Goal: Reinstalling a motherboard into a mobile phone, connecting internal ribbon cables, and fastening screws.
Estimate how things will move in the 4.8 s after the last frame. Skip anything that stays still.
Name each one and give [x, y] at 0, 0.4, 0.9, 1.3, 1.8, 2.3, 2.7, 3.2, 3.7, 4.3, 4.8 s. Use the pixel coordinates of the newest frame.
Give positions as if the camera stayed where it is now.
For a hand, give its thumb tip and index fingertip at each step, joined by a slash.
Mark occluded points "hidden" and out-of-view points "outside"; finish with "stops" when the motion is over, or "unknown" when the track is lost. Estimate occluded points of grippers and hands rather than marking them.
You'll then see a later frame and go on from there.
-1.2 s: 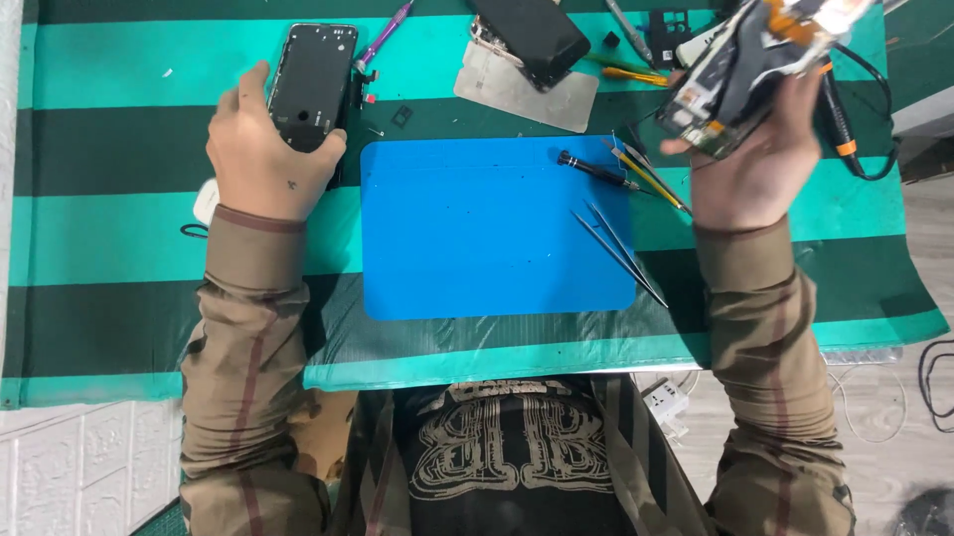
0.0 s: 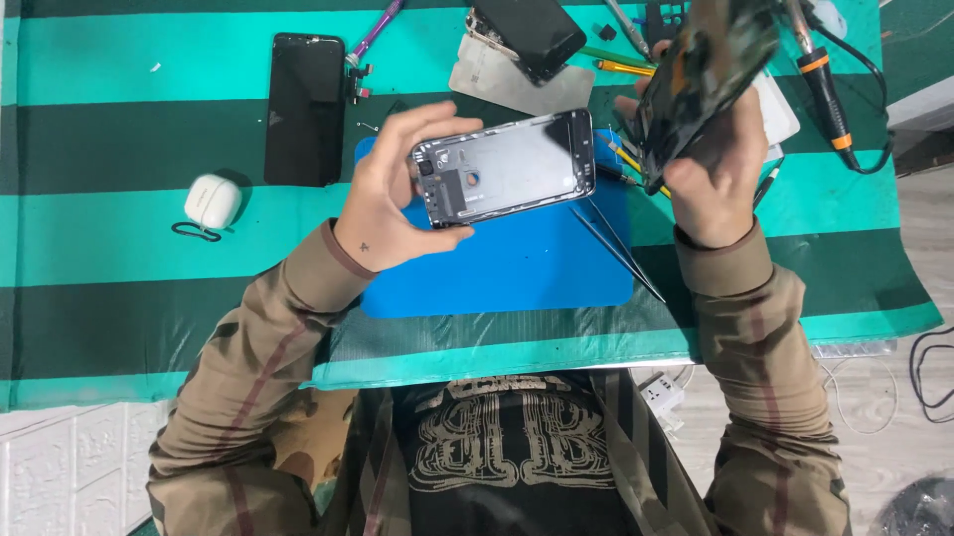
black phone back cover: [502, 168] [514, 184] hidden hidden hidden hidden [523, 159] [514, 185] [518, 208] [514, 217] [509, 233]
phone body with black screen: [704, 82] [529, 184] [529, 194] [528, 197] [528, 200] [520, 185] [526, 180] [514, 194] [520, 223] [516, 238] [510, 254]
left hand: [475, 233]/[450, 112] [486, 240]/[472, 134] [491, 249]/[480, 143] [492, 257]/[489, 151] [493, 261]/[487, 143] [477, 223]/[479, 149] [464, 199]/[474, 153] [438, 209]/[472, 183] [463, 240]/[494, 223] [498, 254]/[505, 232] [499, 252]/[504, 249]
right hand: [670, 173]/[703, 55] [549, 221]/[536, 178] [535, 231]/[519, 193] [535, 232]/[519, 197] [538, 235]/[522, 204] [527, 232]/[518, 184] [598, 179]/[595, 135] [583, 192]/[579, 167] [554, 232]/[555, 208] [544, 244]/[546, 230] [515, 254]/[524, 243]

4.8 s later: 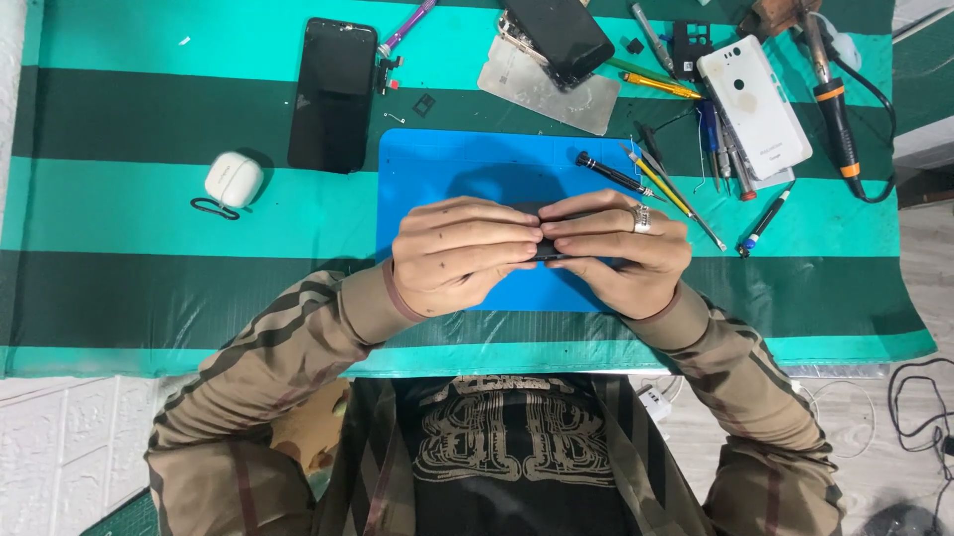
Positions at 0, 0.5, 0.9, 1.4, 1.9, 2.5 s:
black phone back cover: [543, 234] [541, 245] [532, 243] [536, 242] [545, 220] [555, 208]
phone body with black screen: [543, 255] [542, 256] [538, 278] [543, 264] [546, 238] [555, 226]
left hand: [534, 252]/[539, 249] [527, 251]/[537, 250] [521, 302]/[543, 298] [521, 262]/[535, 262] [517, 240]/[518, 237] [486, 238]/[517, 213]
right hand: [545, 255]/[554, 245] [541, 254]/[551, 247] [546, 288]/[546, 293] [547, 266]/[552, 243] [585, 240]/[587, 226] [627, 226]/[631, 206]

